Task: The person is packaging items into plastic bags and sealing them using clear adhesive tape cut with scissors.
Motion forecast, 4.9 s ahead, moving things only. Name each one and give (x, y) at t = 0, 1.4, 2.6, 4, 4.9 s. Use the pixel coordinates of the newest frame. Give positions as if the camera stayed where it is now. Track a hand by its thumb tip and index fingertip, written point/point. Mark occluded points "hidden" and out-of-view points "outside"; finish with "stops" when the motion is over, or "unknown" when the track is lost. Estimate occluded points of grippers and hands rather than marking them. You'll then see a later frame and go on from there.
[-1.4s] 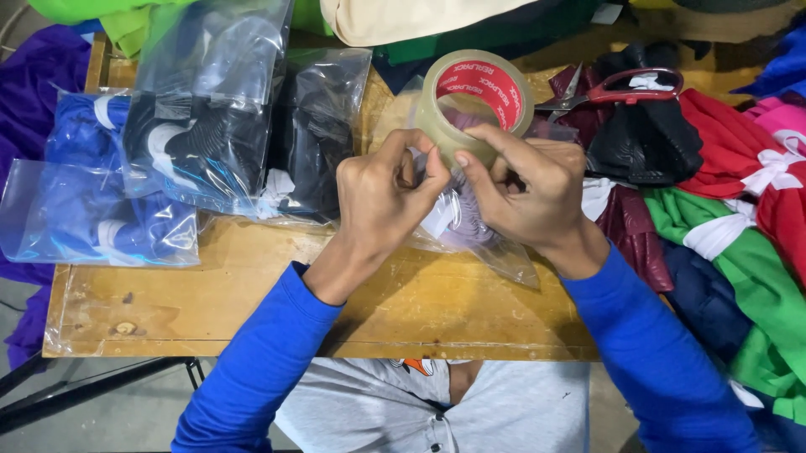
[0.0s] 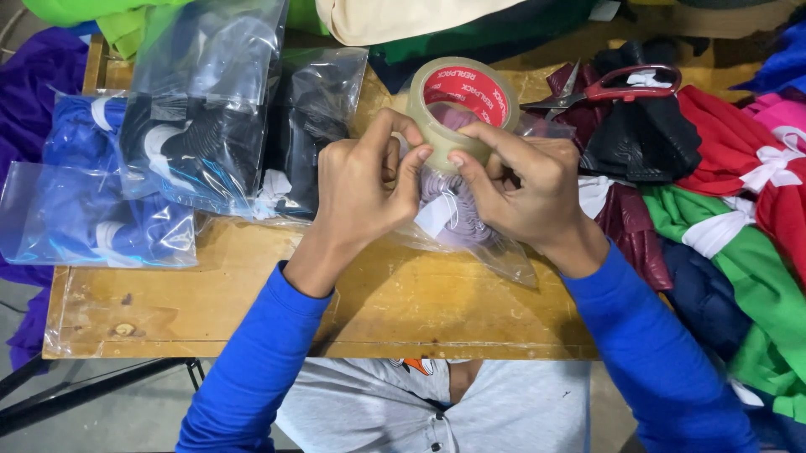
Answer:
left hand: (427, 150)/(415, 146) (422, 156)/(418, 147) (421, 149)/(410, 149) (439, 165)/(412, 151) (427, 154)/(415, 149)

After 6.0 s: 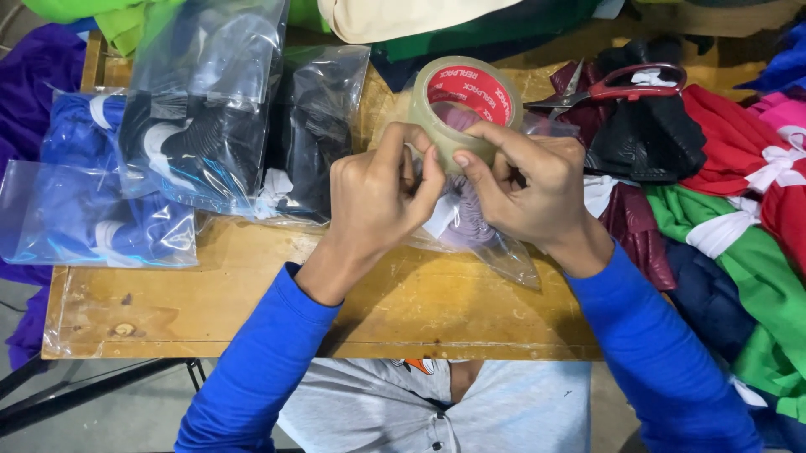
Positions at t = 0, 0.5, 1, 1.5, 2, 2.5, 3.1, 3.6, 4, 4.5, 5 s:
left hand: (429, 153)/(424, 151) (435, 146)/(424, 145) (427, 145)/(419, 142) (427, 144)/(427, 142) (426, 143)/(422, 140) (424, 143)/(422, 139) (421, 146)/(426, 144) (437, 154)/(416, 153) (428, 151)/(421, 159) (433, 152)/(424, 157) (431, 147)/(426, 168)

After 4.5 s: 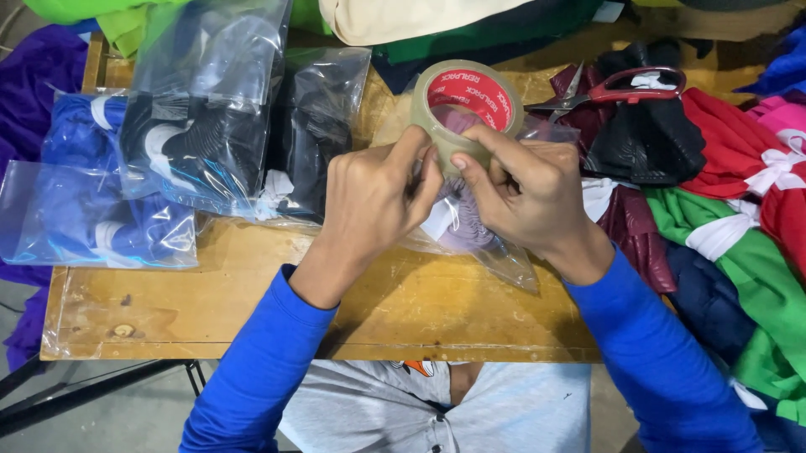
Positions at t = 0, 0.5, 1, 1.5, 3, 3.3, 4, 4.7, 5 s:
left hand: (433, 154)/(424, 159) (431, 149)/(426, 169) (429, 150)/(421, 177) (442, 161)/(420, 170) (439, 164)/(419, 171) (445, 155)/(422, 158) (434, 150)/(435, 161) (422, 136)/(433, 150) (419, 133)/(430, 149)

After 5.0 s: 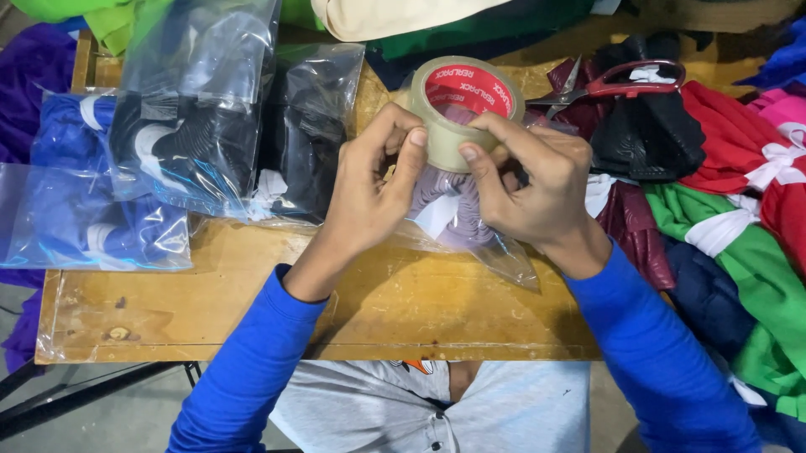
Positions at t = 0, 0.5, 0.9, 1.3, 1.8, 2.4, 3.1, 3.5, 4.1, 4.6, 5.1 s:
roll of clear tape with red core: (466, 112) (464, 113) (463, 114) (459, 114) (462, 121) (476, 132) (484, 128) (488, 115) (486, 113) stops
left hand: (414, 130)/(426, 147) (448, 153)/(410, 159) (425, 141)/(414, 159) (428, 143)/(416, 170) (428, 147)/(418, 174) (424, 160)/(420, 186) (391, 151)/(403, 179) (458, 164)/(424, 97) (442, 151)/(442, 116) (449, 147)/(442, 132) (441, 150)/(434, 126)
right hand: (464, 140)/(465, 127) (466, 147)/(465, 133) (463, 150)/(461, 134) (462, 147)/(462, 134) (467, 148)/(468, 133) (499, 147)/(489, 140) (522, 135)/(507, 127) (505, 129)/(502, 130) (492, 130)/(492, 122) (487, 127)/(489, 122) (485, 131)/(489, 123)

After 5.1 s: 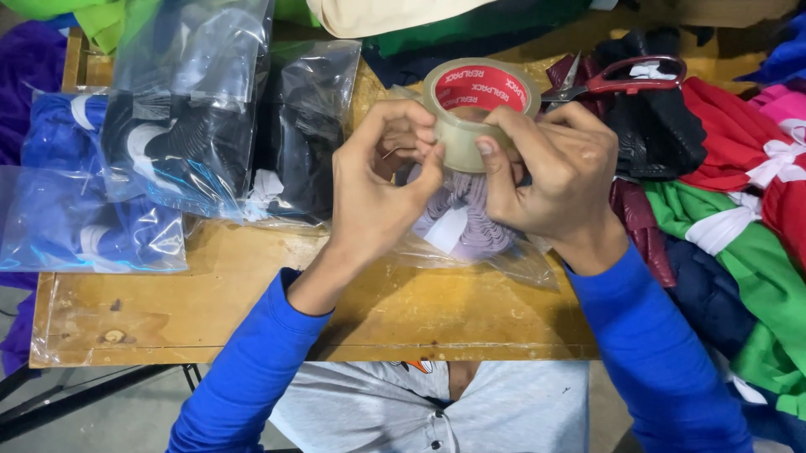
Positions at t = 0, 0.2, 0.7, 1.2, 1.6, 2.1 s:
left hand: (441, 149)/(433, 125) (429, 153)/(427, 129) (423, 147)/(435, 138) (442, 144)/(428, 130) (441, 139)/(436, 135) (426, 146)/(418, 157)
right hand: (486, 130)/(490, 122) (497, 125)/(498, 114) (492, 127)/(495, 119) (486, 129)/(489, 120) (483, 129)/(488, 122) (506, 135)/(506, 131)

